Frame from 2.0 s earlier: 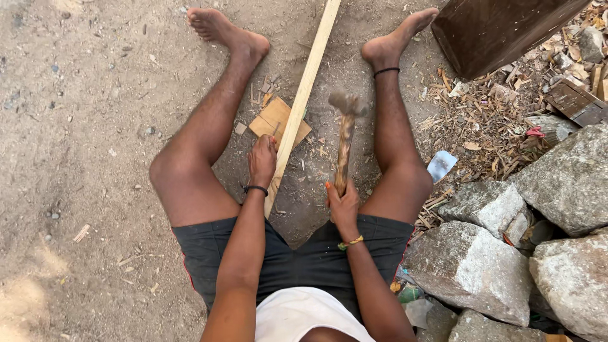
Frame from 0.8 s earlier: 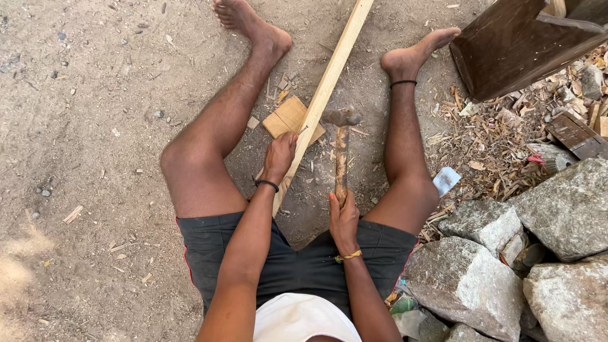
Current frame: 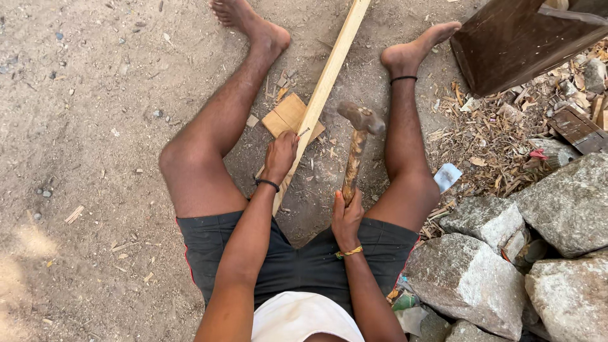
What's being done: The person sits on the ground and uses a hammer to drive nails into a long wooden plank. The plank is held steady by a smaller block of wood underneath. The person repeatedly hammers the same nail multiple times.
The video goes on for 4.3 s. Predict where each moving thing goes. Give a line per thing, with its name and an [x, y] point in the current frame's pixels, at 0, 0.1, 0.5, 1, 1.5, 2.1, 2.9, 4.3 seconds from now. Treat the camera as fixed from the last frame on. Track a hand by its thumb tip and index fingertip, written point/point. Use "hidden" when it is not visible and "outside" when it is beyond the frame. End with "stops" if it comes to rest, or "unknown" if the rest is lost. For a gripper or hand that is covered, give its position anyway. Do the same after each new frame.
wooden-handled hammer: [355, 152] [359, 153] [325, 155] [331, 155] [352, 150] [359, 157] [354, 161] [356, 151]
right hand: [338, 192]/[343, 190] [338, 193]/[343, 191] [325, 193]/[334, 185] [330, 193]/[337, 189] [339, 193]/[343, 194] [346, 200]/[347, 202] [342, 209]/[343, 212] [344, 198]/[344, 200]

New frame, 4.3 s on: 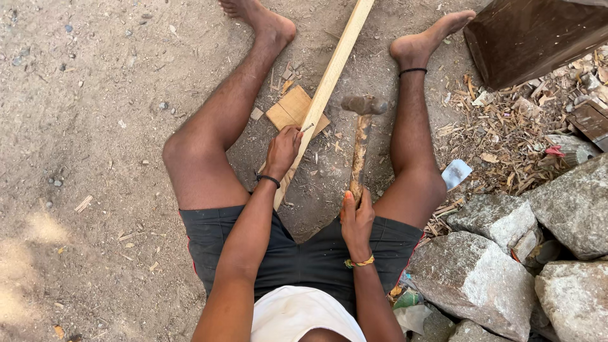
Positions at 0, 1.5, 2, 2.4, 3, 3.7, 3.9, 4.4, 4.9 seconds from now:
wooden-handled hammer: [360, 144] [347, 145] [321, 158] [340, 144] [341, 143] [337, 148] [342, 145] [340, 146] [322, 154]
right hand: [347, 192]/[347, 194] [339, 190]/[342, 189] [327, 192]/[335, 184] [334, 191]/[340, 184] [335, 189]/[338, 187] [332, 192]/[340, 185] [335, 191]/[341, 185] [334, 192]/[342, 184] [328, 191]/[338, 182]

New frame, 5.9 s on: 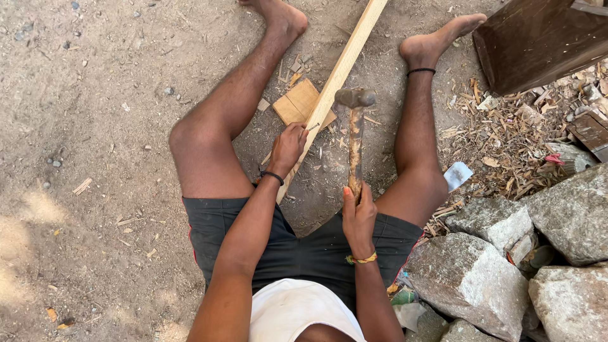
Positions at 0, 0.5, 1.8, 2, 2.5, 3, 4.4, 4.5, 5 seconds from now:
wooden-handled hammer: [355, 139] [339, 144] [345, 140] [328, 149] [353, 135] [358, 137] [342, 140] [350, 134] [335, 146]
right hand: [346, 188]/[351, 185] [338, 187]/[347, 183] [338, 187]/[345, 184] [330, 188]/[339, 180] [343, 185]/[348, 181] [346, 185]/[348, 188] [338, 185]/[347, 179] [343, 184]/[349, 179] [336, 190]/[346, 183]

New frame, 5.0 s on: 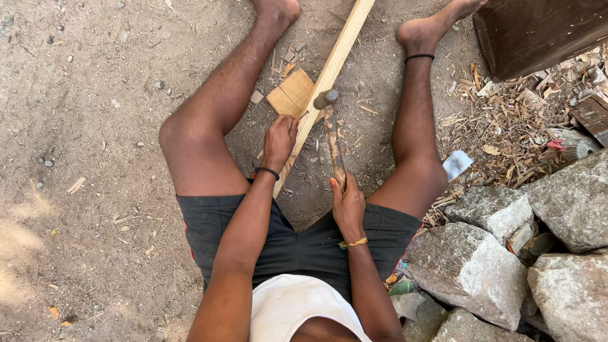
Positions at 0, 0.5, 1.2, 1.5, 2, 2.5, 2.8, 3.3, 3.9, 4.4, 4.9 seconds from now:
wooden-handled hammer: [333, 138] [340, 131] [352, 127] [321, 143] [346, 129] [343, 129] [365, 125] [329, 137] [333, 135] [344, 136] [360, 132]
right hand: [334, 183]/[344, 176] [336, 178]/[346, 171] [344, 179]/[351, 171] [329, 184]/[340, 175] [341, 178]/[348, 173] [336, 178]/[342, 173] [348, 177]/[349, 180] [332, 183]/[343, 175] [332, 181]/[341, 173] [339, 185]/[341, 183] [347, 186]/[353, 177]

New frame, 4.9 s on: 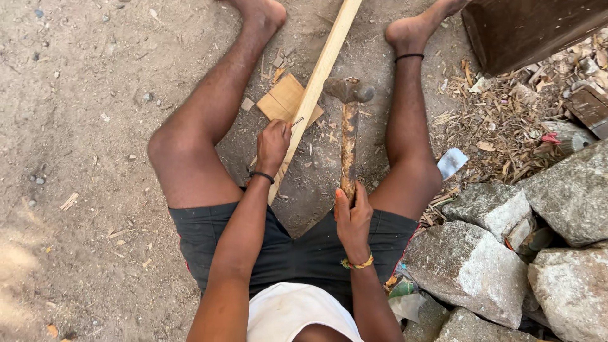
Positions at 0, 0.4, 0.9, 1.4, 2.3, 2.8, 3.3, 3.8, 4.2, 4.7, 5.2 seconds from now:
wooden-handled hammer: [349, 136] [326, 146] [352, 133] [345, 141] [350, 140] [325, 157] [341, 168] [337, 162] [345, 175] stops
long pale wooden plank: [314, 87] [314, 87] [314, 87] [314, 87] [314, 87] [314, 87] [314, 87] [314, 87] [314, 87] [314, 87] [349, 42]
metal nail: [297, 122] [296, 125] [295, 125] [298, 127] [297, 124] [291, 133] [298, 123] [302, 120] [342, 159] [343, 164] hidden
left hand: [289, 124]/[285, 127] [288, 126]/[284, 129] [288, 126]/[284, 130] [290, 127]/[285, 130] [289, 127]/[284, 130] [281, 137]/[279, 138] [292, 128]/[285, 127] [296, 128]/[289, 129] [342, 166]/[338, 160] [346, 183]/[341, 166] [296, 159]/[275, 141]
right hand: [338, 191]/[345, 181] [326, 187]/[334, 181] [340, 187]/[345, 183] [339, 187]/[344, 183] [342, 193]/[344, 193] [326, 193]/[332, 190] [326, 184]/[329, 189] [324, 173]/[341, 168] [347, 163]/[343, 154] [354, 164]/[343, 164] [368, 165]/[355, 167]

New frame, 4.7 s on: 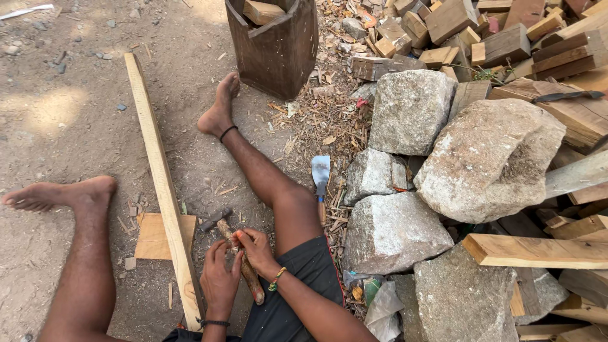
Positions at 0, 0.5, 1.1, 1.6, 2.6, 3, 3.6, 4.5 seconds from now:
wooden-handled hammer: [236, 247] [236, 247] [236, 247] [236, 247] [236, 247] [233, 247] [212, 223] [196, 214]
long pale wooden plank: [160, 174] [160, 160] [160, 149] [189, 132] [162, 193] stops
metal nail: [233, 240] hidden hidden hidden [217, 235] [165, 227] stops
left hand: [239, 254]/[225, 246] [202, 266]/[174, 267] [193, 250]/[170, 252] [211, 227]/[193, 224] [208, 246]/[208, 234] [161, 234]/[159, 232] [168, 236]/[167, 233] [166, 238]/[166, 237]
right hand: [240, 233]/[234, 239] [248, 225]/[243, 234] [254, 222]/[250, 231] [266, 224]/[268, 228] [225, 236]/[226, 238] [226, 247]/[234, 243] [217, 236]/[219, 226] [205, 232]/[212, 212]

